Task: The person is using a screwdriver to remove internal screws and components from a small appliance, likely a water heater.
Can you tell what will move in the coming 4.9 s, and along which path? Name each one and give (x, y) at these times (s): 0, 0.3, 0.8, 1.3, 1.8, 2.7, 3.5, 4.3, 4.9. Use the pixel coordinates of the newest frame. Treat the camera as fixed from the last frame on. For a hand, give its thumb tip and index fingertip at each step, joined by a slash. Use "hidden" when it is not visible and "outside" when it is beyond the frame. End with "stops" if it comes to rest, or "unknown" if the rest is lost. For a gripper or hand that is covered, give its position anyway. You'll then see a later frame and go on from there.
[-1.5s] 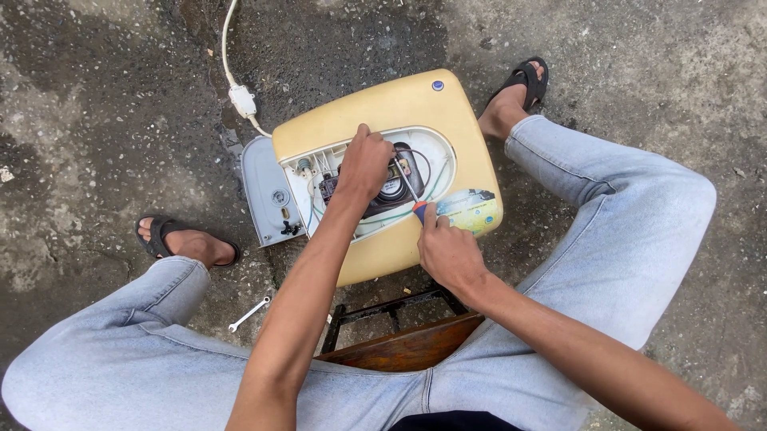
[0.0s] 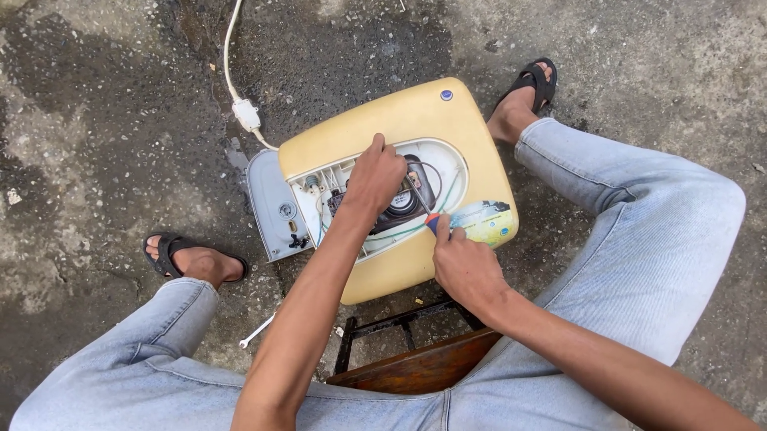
thin brown wire: (436, 171) (436, 171) (436, 171) (436, 171) (436, 171) (436, 171) (435, 167) (436, 167) (412, 133)
left hand: (393, 169)/(389, 173) (391, 170)/(393, 172) (387, 171)/(389, 172) (396, 169)/(390, 171) (386, 167)/(386, 156) (384, 177)/(377, 177) (387, 174)/(378, 175) (387, 173)/(380, 173) (365, 188)/(349, 150)
right hand: (446, 253)/(448, 219) (444, 255)/(446, 220) (445, 253)/(449, 220) (441, 257)/(444, 221) (442, 259)/(445, 221) (448, 236)/(450, 216) stops

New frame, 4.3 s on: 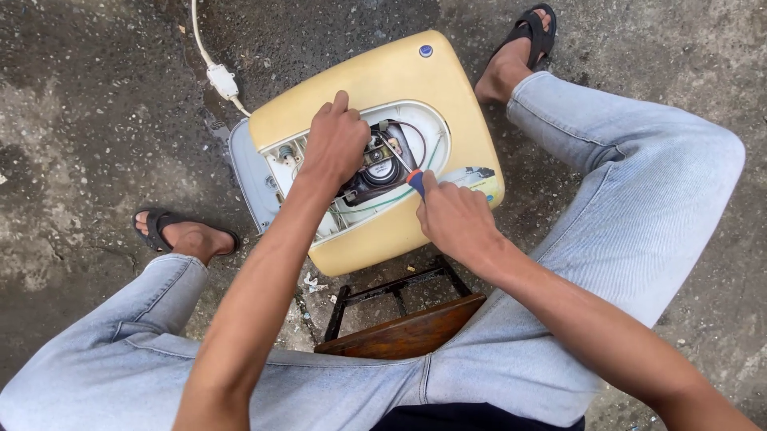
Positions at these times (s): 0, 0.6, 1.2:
thin brown wire: (417, 131) (383, 94) (378, 108)
left hand: (366, 139)/(358, 139) (338, 156)/(318, 116) (341, 197)/(307, 170)

